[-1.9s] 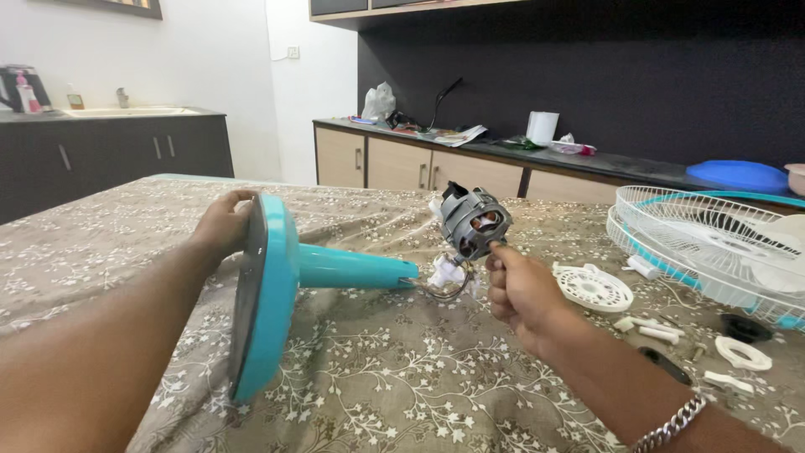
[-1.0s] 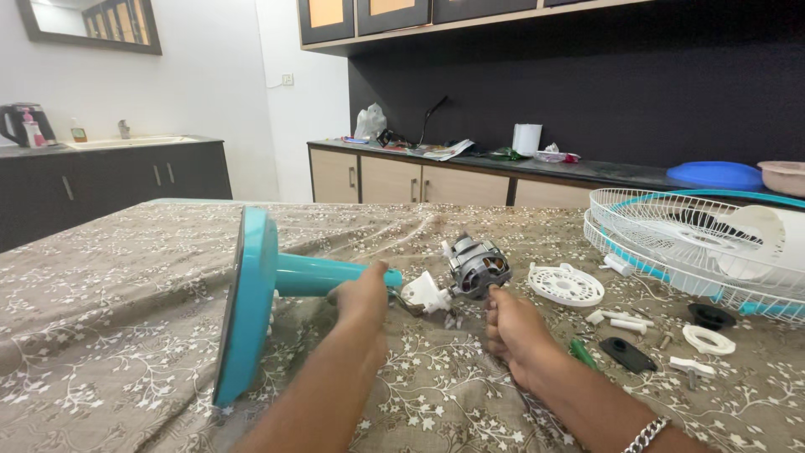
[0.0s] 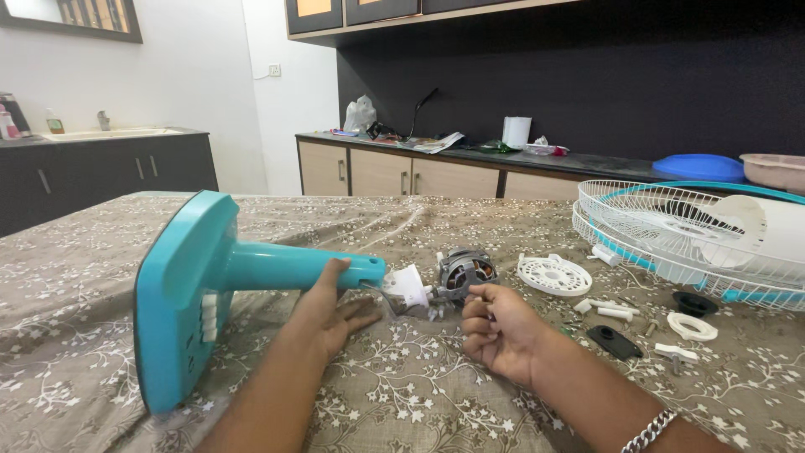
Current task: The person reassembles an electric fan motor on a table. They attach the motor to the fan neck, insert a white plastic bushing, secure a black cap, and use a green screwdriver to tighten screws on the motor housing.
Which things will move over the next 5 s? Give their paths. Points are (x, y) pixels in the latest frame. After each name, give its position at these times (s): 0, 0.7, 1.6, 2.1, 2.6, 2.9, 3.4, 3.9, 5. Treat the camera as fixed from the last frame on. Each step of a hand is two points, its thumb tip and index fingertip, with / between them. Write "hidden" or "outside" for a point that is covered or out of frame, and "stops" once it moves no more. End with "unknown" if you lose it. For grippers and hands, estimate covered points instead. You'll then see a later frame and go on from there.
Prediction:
teal fan base with neck: (220, 284) (217, 287) (204, 284) (207, 284) (210, 281) (192, 286) (200, 284) (205, 281) (213, 285)
metal fan motor: (467, 274) (473, 278) (477, 261) (473, 265) (464, 275) (464, 276) (465, 281) (461, 282) (462, 290)
left hand: (346, 262)/(342, 270) (355, 259)/(369, 273) (364, 260)/(374, 265) (362, 257)/(385, 266) (357, 259)/(361, 265) (340, 257)/(350, 265) (357, 262)/(354, 268) (335, 262)/(344, 285) (455, 328)/(434, 264)
right hand: (471, 288)/(486, 302) (475, 251)/(499, 233) (457, 290)/(488, 235) (452, 297)/(480, 238) (444, 291)/(468, 248) (444, 291)/(472, 248) (438, 299)/(470, 258) (461, 292)/(477, 258) (467, 316)/(489, 280)

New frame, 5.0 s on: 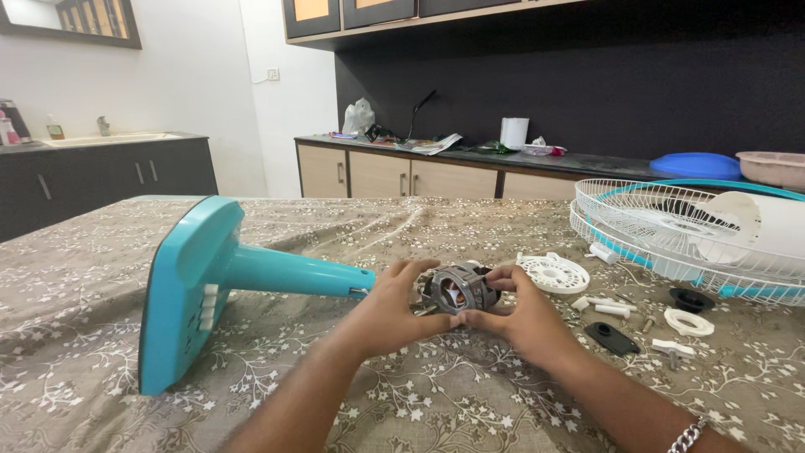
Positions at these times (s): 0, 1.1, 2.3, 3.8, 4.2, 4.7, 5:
metal fan motor: (460, 289) (460, 291) (458, 300) (422, 304) (433, 296) (446, 291) (449, 290)
left hand: (453, 326)/(433, 263) (371, 267)/(366, 267) (414, 325)/(417, 302) (424, 347)/(434, 269) (446, 342)/(442, 268) (454, 330)/(436, 267) (449, 331)/(442, 261)
right hand: (465, 314)/(488, 279) (486, 316)/(490, 280) (499, 295)/(497, 299) (482, 305)/(484, 304) (504, 306)/(512, 305) (588, 287)/(599, 287) (598, 345)/(615, 324)

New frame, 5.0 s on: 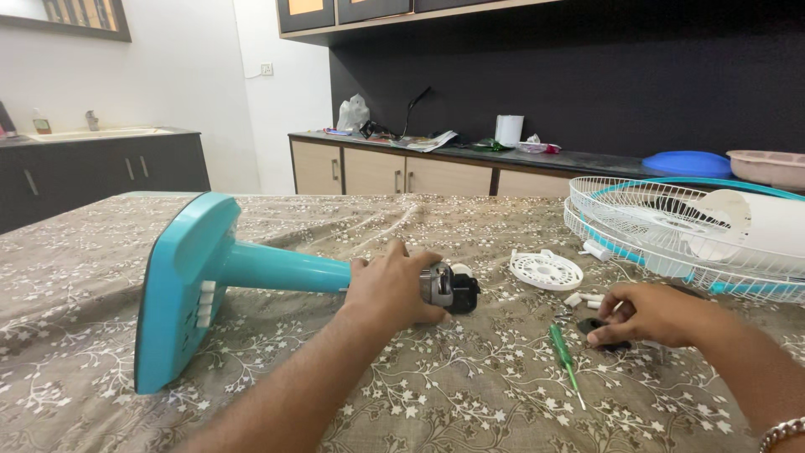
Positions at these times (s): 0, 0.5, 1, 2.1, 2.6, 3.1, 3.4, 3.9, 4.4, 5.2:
metal fan motor: (443, 287) (433, 283) (416, 288) (425, 288) (423, 290) (432, 291) (387, 283) stops
flat black plastic cover plate: (601, 333) (575, 277) (468, 273) (443, 296) (477, 318) (485, 328) stops
small white plastic gear bushing: (574, 299) (574, 299) (574, 299) (574, 299) (574, 299) (574, 299) (574, 299) (574, 299) (516, 286) (435, 268)
thin white plastic shaft: (591, 297) (591, 297) (591, 297) (591, 297) (591, 297) (591, 297) (588, 293) (584, 287) (580, 280) (490, 294)
left hand: (443, 329)/(436, 259) (440, 321)/(416, 258) (429, 327)/(402, 262) (435, 326)/(425, 271) (426, 320)/(428, 265) (447, 331)/(429, 264) (503, 268)/(477, 254) (499, 299)/(485, 295) (480, 279)/(469, 278) (426, 268)/(432, 257)
right hand: (590, 342)/(607, 322) (561, 275)/(558, 288) (468, 259)/(452, 259) (454, 308)/(459, 300) (484, 309)/(480, 306) (597, 305)/(604, 278) (596, 298)/(603, 285) (587, 281)/(592, 282) (553, 297)/(573, 289) (489, 292)/(467, 266)

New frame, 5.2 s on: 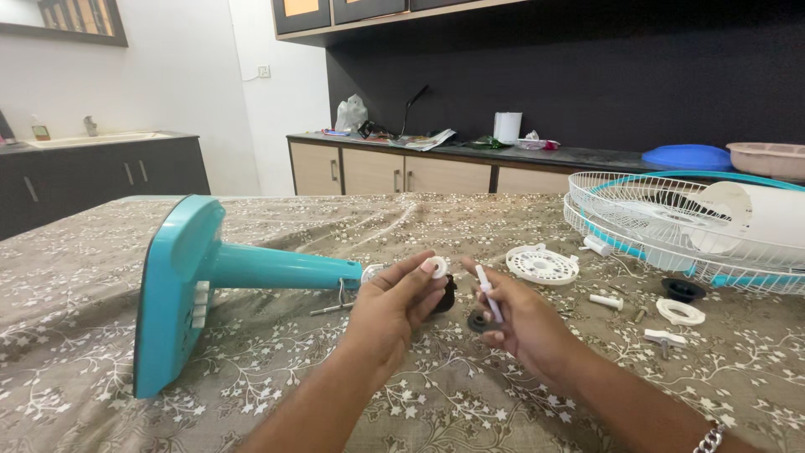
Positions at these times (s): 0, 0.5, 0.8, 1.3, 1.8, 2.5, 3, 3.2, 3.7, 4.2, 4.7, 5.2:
metal fan motor: (390, 282) (390, 282) (390, 282) (390, 282) (390, 282) (390, 282) (390, 282) (390, 282) (390, 282) (390, 282) (390, 282) (417, 287)
small white plastic gear bushing: (435, 267) (444, 272) (446, 280) (452, 286) (450, 289) (447, 286) (454, 297) (461, 298) (463, 302) (477, 271) (492, 271) (468, 299)
thin white plastic shaft: (488, 292) (464, 277) (463, 286) (463, 288) (493, 282) (475, 289) (458, 298) (447, 301) (444, 304) (466, 267) (494, 264) (463, 290)
left hand: (426, 267)/(432, 256) (430, 277)/(439, 262) (433, 284)/(443, 270) (449, 298)/(449, 274) (451, 304)/(448, 280) (443, 302)/(442, 277) (451, 313)/(451, 285) (450, 314)/(447, 279) (451, 319)/(450, 296) (420, 258)/(419, 241) (428, 276)/(424, 257) (427, 319)/(425, 266)
right hand: (489, 290)/(467, 265) (480, 288)/(474, 290) (483, 290)/(474, 292) (483, 293)/(470, 289) (518, 266)/(499, 274) (490, 289)/(478, 288) (478, 299)/(474, 298) (481, 300)/(470, 296) (479, 305)/(470, 308) (498, 280)/(495, 283) (490, 291)/(487, 291) (476, 301)/(472, 291)

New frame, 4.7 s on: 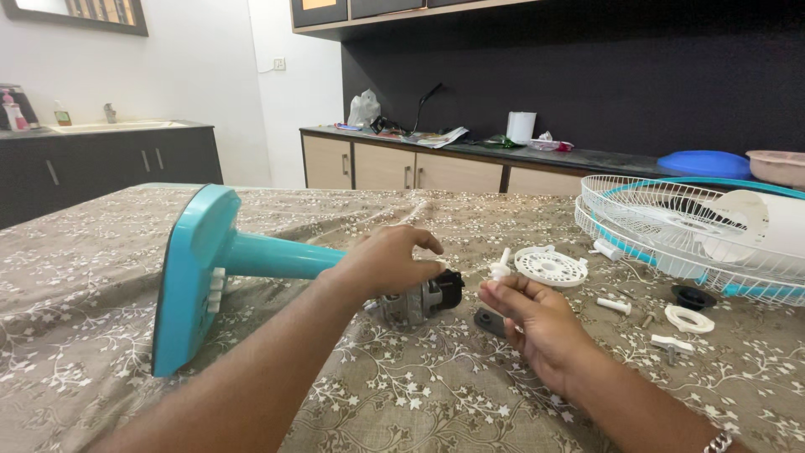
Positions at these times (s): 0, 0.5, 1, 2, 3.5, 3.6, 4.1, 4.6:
metal fan motor: (414, 297) (427, 282) (426, 284) (421, 286) (409, 299) stops
small white plastic gear bushing: (499, 271) (474, 296) (459, 303) (457, 297) (450, 294) stops
thin white plastic shaft: (503, 262) (470, 287) (455, 296) (450, 294) stops
left hand: (436, 272)/(432, 254) (434, 315)/(433, 262) (434, 313)/(430, 264) (429, 314)/(419, 245) (433, 312)/(428, 270) (433, 312)/(432, 267) (429, 314)/(436, 265) (430, 314)/(434, 255)
right hand: (498, 289)/(494, 289) (483, 299)/(480, 289) (477, 302)/(465, 312) (464, 307)/(466, 291) (453, 305)/(468, 304) stops

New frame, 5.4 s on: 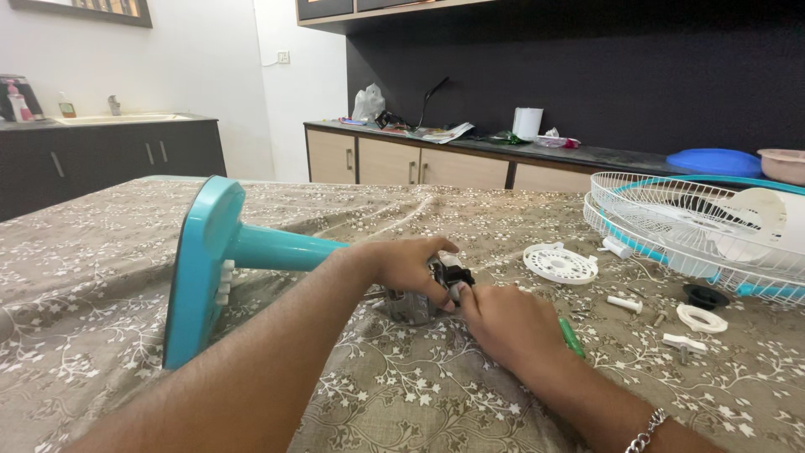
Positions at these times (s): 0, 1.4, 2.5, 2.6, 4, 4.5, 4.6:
metal fan motor: (420, 293) (437, 293) (440, 292) stops
flat black plastic cover plate: hidden (500, 285) (470, 307) (470, 306) (461, 289) stops
left hand: (440, 307)/(449, 247) (473, 310)/(461, 255) (455, 307)/(455, 284) (455, 310)/(454, 289) (452, 312)/(456, 271) stops
right hand: (461, 291)/(478, 308) (509, 293)/(501, 281) (480, 299)/(475, 285) (480, 297)/(475, 285) (470, 296)/(480, 272) (474, 292)/(474, 280) (474, 290)/(476, 280)

